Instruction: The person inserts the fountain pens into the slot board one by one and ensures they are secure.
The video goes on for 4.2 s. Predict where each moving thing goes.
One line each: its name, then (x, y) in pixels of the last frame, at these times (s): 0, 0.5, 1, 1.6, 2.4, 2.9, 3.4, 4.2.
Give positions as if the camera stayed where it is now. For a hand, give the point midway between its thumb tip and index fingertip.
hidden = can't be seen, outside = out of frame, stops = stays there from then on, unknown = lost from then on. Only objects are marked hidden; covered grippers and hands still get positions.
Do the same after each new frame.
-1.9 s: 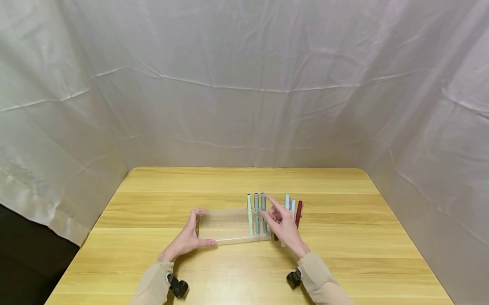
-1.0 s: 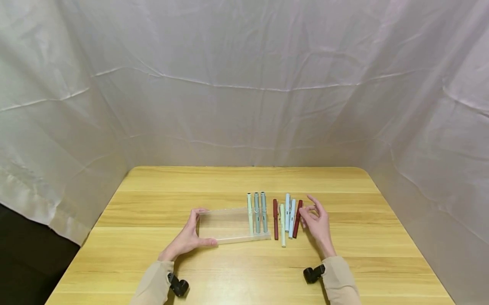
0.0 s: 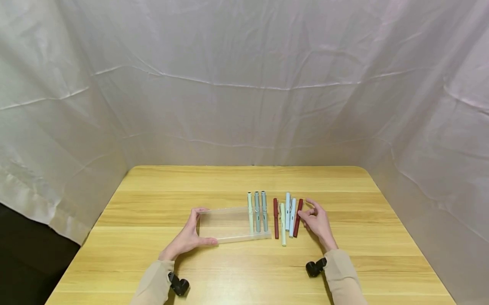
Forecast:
dark red fountain pen: (298, 218) (301, 223) (302, 223) (302, 222) (302, 218) (299, 213) (292, 208) (277, 208)
right hand: (304, 205) (304, 209) (304, 210) (303, 210) (304, 204) (303, 199) (297, 196) (282, 197)

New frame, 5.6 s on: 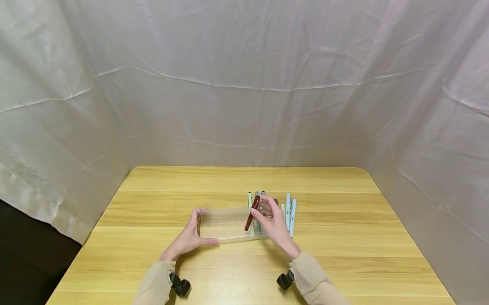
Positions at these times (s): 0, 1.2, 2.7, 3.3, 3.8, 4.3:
right hand: (254, 205) (243, 208) (242, 205) stops

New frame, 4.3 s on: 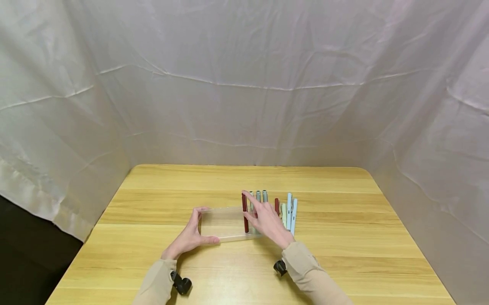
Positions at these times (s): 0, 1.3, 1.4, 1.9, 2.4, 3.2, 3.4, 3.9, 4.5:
right hand: (243, 202) (278, 200) (283, 200) (297, 201) (300, 203) (298, 205) stops

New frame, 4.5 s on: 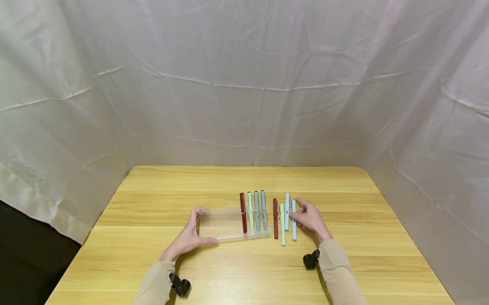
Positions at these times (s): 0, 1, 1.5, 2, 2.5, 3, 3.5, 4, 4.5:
light blue fountain pen: (294, 220) (296, 221) (297, 220) (293, 217) (284, 215) (274, 215) (264, 213) (255, 213) (249, 213)
right hand: (295, 206) (296, 207) (297, 205) (294, 202) (283, 201) (273, 201) (264, 201) (256, 201) (251, 202)

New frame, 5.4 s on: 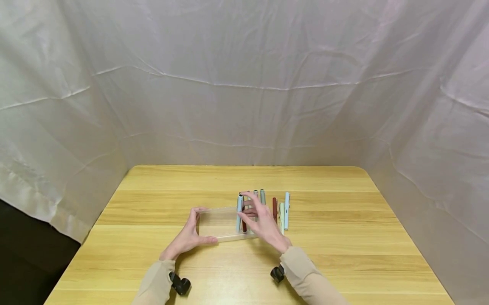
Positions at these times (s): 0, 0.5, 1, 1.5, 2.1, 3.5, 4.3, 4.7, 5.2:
right hand: (240, 204) (236, 206) (235, 208) (234, 207) (235, 203) (235, 201) (240, 203) (251, 203) (274, 201)

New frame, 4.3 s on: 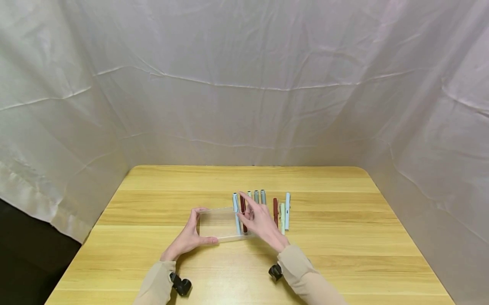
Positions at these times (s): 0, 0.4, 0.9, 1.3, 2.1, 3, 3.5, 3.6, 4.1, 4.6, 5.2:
light blue fountain pen: (287, 211) (287, 211) (287, 211) (287, 211) (287, 211) (289, 216) (289, 216) (290, 218) stops
right hand: (240, 203) (252, 204) (275, 201) (287, 201) (293, 204) (292, 208) stops

